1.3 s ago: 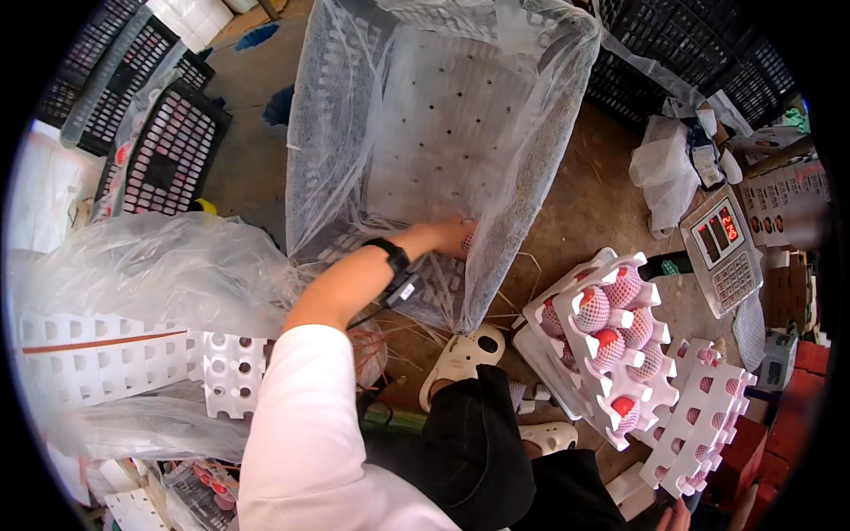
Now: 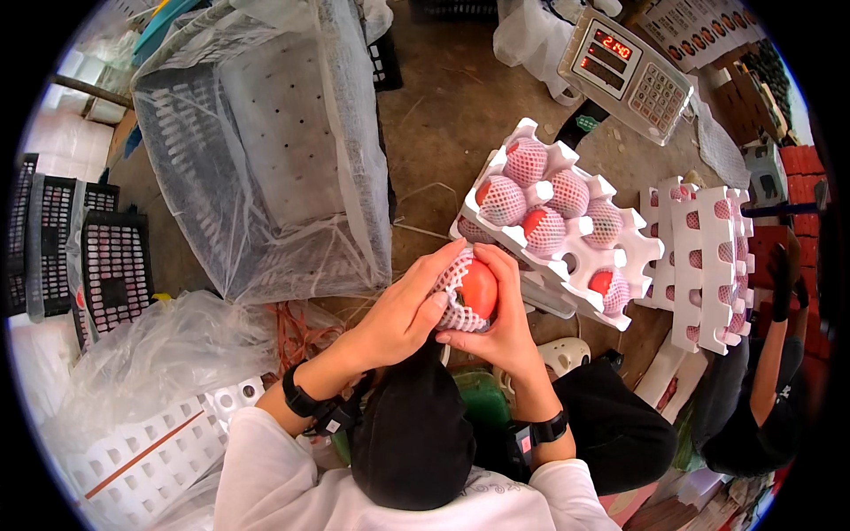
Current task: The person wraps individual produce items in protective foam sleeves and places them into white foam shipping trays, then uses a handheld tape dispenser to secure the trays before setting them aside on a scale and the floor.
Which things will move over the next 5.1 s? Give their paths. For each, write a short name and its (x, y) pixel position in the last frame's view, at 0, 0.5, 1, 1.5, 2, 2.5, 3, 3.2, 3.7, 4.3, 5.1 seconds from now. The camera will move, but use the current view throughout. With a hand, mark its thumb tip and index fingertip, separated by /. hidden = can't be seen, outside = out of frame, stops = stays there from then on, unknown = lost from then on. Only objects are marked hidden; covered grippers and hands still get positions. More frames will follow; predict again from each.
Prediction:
red fruit in white foam net sleeve: (466, 292) (493, 319) (583, 268) (622, 241) (524, 245) (637, 258) (630, 255) (630, 255) (622, 248) (620, 248) (611, 251)
left hand: (453, 309)/(456, 241) (485, 358)/(508, 281) (569, 293)/(599, 243) (609, 268)/(639, 213) (530, 278)/(538, 208) (624, 275)/(650, 246) (625, 264)/(642, 234) (488, 273)/(496, 252) (461, 315)/(466, 294) (457, 317)/(460, 303) (447, 319)/(447, 307)
right hand: (439, 330)/(477, 249) (557, 412)/(581, 354) (683, 446)/(701, 429) (702, 376)/(713, 359) (611, 348)/(620, 329) (615, 354)/(627, 336) (619, 359)/(628, 345) (622, 360)/(630, 347) (616, 272)/(630, 246) (619, 274)/(632, 246) (657, 351)/(657, 343)

